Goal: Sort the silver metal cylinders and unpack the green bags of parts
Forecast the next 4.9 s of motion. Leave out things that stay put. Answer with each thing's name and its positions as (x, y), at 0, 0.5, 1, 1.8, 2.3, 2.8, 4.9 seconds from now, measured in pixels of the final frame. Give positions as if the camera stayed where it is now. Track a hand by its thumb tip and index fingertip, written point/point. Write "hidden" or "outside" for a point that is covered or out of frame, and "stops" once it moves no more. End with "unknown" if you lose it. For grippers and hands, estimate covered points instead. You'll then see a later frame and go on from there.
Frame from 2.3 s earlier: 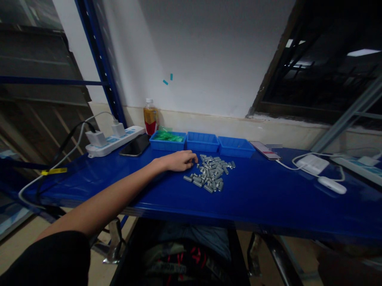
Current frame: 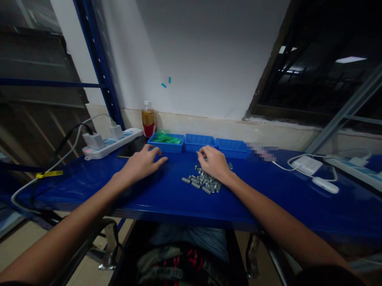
left hand: (168, 157)/(162, 154) (160, 164)/(155, 157) (198, 158)/(199, 153) (195, 155)/(193, 165) (141, 137)/(146, 133) unknown

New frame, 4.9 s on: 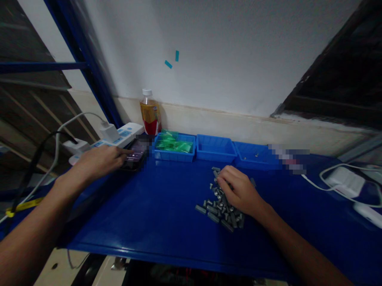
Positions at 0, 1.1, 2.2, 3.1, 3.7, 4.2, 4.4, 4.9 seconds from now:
silver metal cylinder: (201, 209) (201, 209) (201, 209) (201, 209) (201, 209) (201, 209) (201, 209) (211, 207)
left hand: (125, 154)/(131, 152) (214, 177)/(212, 178) (175, 168)/(169, 168) (145, 166)/(129, 150) (144, 166)/(132, 152) (144, 167)/(126, 148) (143, 166)/(126, 147) (207, 209)/(212, 208)
right hand: (219, 179)/(220, 188) (217, 177)/(217, 184) (253, 149)/(258, 145) (243, 158)/(244, 150) (234, 163)/(235, 155) (229, 167)/(229, 158) (228, 168)/(228, 160) (221, 174)/(221, 168)

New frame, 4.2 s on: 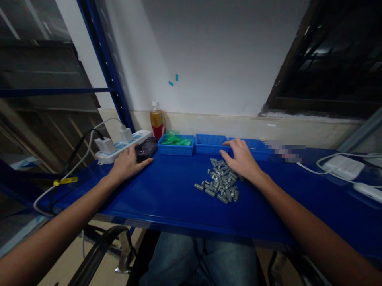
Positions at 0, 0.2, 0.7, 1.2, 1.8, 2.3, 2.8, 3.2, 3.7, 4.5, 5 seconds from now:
silver metal cylinder: (199, 187) (199, 187) (208, 187) (205, 165) (207, 160) (205, 160) (206, 161) (207, 161) (207, 163) stops
left hand: (152, 159)/(138, 145) (151, 158)/(138, 144) (203, 184)/(208, 185) (208, 163)/(202, 155) (205, 162)/(206, 162) (207, 164)/(207, 159) (204, 159)/(201, 167) (205, 162)/(204, 164) (205, 163)/(205, 166) (195, 164)/(191, 167) (150, 160)/(136, 149)
right hand: (221, 152)/(222, 146) (221, 153)/(221, 147) (215, 159)/(216, 156) (207, 169)/(205, 166) (208, 163)/(208, 161) (209, 161)/(210, 166) (208, 164)/(208, 164) stops

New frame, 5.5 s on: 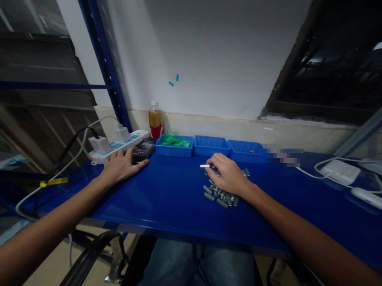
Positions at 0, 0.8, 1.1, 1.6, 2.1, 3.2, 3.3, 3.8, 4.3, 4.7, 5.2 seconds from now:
silver metal cylinder: (205, 166) (209, 160) (208, 161) (205, 163) (207, 163) (206, 161) (208, 161) (207, 161) (211, 161) (210, 160) (209, 165)
left hand: (147, 160)/(135, 149) (209, 166)/(209, 163) (204, 163)/(205, 165) (206, 167)/(208, 162) (204, 161)/(202, 169) (205, 165)/(206, 164) (205, 163)/(204, 165) (206, 165)/(207, 162) (208, 159)/(206, 167) (208, 163)/(211, 162) (206, 168)/(201, 172)
right hand: (207, 168)/(207, 168) (211, 162)/(213, 168) (209, 166)/(208, 161) (210, 163)/(211, 168) (208, 167)/(207, 165) (209, 164)/(209, 168) (208, 166)/(208, 165) (211, 161)/(212, 170) (211, 164)/(210, 163) stops

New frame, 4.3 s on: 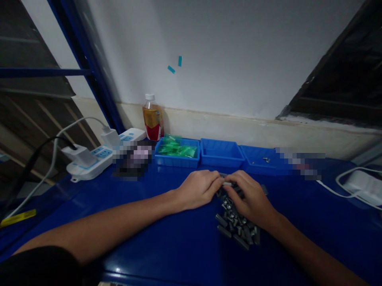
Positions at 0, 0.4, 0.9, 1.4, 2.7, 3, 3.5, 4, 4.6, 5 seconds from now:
silver metal cylinder: (226, 183) (225, 182) (224, 187) (223, 186) (229, 184) (225, 181) (221, 185) (222, 189) (219, 189) (219, 189)
left hand: (224, 181)/(219, 187) (224, 188)/(226, 184) (221, 193)/(213, 194) (139, 178)/(123, 160) (227, 190)/(228, 185) (221, 182)/(222, 184) (223, 191)/(223, 186) (219, 186)/(215, 195) (215, 195)/(215, 190) (215, 193)/(214, 188)
right hand: (227, 187)/(225, 185) (230, 186)/(227, 191) (229, 188)/(227, 190) (228, 188)/(226, 192) (230, 185)/(230, 195) (226, 188)/(225, 180) (226, 189)/(226, 195) (223, 194)/(222, 191) (222, 194)/(222, 196) (221, 195)/(220, 195)

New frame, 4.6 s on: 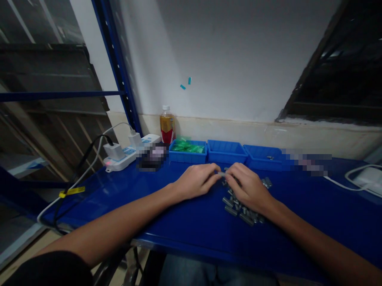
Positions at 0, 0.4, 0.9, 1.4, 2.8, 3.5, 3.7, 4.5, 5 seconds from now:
silver metal cylinder: (223, 174) (223, 174) (223, 173) (240, 151) hidden hidden hidden hidden hidden
silver metal cylinder: (227, 202) (227, 202) (227, 202) (227, 202) (227, 202) hidden hidden (222, 174) (223, 171)
left hand: (220, 178)/(220, 176) (220, 176)/(220, 175) (219, 174)/(218, 177) (225, 184)/(230, 178) (191, 178)/(189, 168) (230, 189)/(229, 190) (222, 179)/(224, 182) (222, 176)/(219, 173) (224, 176)/(225, 173)
right hand: (226, 177)/(226, 180) (225, 178)/(224, 180) (225, 179)/(223, 176) (241, 155)/(242, 155) (238, 160)/(238, 158) (229, 174)/(227, 172) (228, 175)/(225, 175) (226, 182)/(224, 177) (228, 175)/(228, 179)

